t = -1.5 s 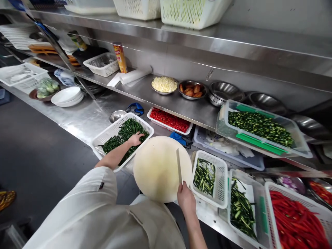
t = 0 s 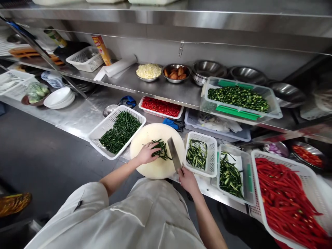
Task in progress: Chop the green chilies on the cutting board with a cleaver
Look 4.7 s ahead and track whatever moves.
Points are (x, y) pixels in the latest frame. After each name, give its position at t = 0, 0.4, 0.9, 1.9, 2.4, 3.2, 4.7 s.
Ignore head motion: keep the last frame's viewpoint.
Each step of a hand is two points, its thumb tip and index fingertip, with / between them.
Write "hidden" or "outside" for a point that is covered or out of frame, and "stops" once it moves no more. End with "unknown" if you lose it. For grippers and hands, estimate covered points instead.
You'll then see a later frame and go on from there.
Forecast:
steel cleaver: (174, 155) (167, 153) (165, 152) (176, 169) (172, 169) (174, 167) (175, 170)
handful of green chilies: (161, 149) (160, 148) (149, 142) (148, 140) stops
left hand: (157, 158)/(161, 150) (162, 158)/(161, 144) (150, 151)/(152, 140) (168, 167)/(172, 167) (155, 152)/(158, 150) (166, 163)/(169, 163) (167, 167)/(170, 167)
right hand: (179, 169)/(178, 174) (171, 168)/(171, 170) (170, 168)/(169, 171) (182, 184)/(181, 187) (180, 185)/(180, 192) (183, 184)/(183, 188) (183, 187)/(183, 192)

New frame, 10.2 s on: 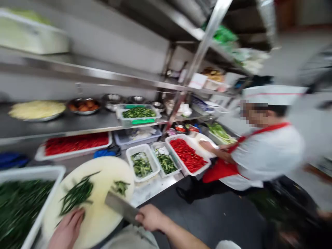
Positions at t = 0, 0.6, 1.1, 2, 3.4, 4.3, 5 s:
steel cleaver: (122, 207) (125, 199) (117, 195) (127, 205) (117, 197) (123, 199) (124, 199)
left hand: (82, 219)/(86, 215) (113, 206)/(116, 204) (118, 205)/(121, 203) (116, 210)/(120, 206) (115, 206)/(118, 205) (118, 207)/(121, 205) (103, 214)/(108, 209)
right hand: (139, 218)/(141, 224) (137, 210)/(139, 217) (130, 205)/(131, 210) (138, 215)/(141, 221) (128, 208)/(129, 216) (134, 209)/(135, 214) (136, 209)/(140, 216)

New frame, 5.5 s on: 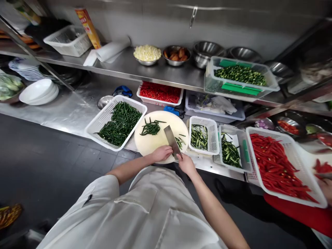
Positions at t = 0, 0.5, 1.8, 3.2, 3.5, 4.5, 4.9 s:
steel cleaver: (172, 142) (173, 155) (172, 157) (174, 148) (176, 149) (173, 146) (176, 154)
left hand: (172, 154)/(173, 154) (162, 122)/(164, 121) (156, 133)/(156, 130) (169, 152)/(171, 153) (162, 138)/(163, 136) (164, 147)/(166, 147) (152, 138)/(154, 137)
right hand: (179, 155)/(178, 159) (184, 166)/(186, 173) (181, 168)/(182, 175) (180, 162)/(179, 167) (181, 163)/(179, 170) (177, 159)/(176, 165) (184, 168)/(183, 175)

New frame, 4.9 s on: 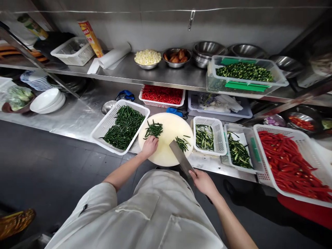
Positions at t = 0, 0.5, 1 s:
left hand: (156, 141)/(158, 140) (157, 144)/(159, 140) (173, 157)/(175, 157)

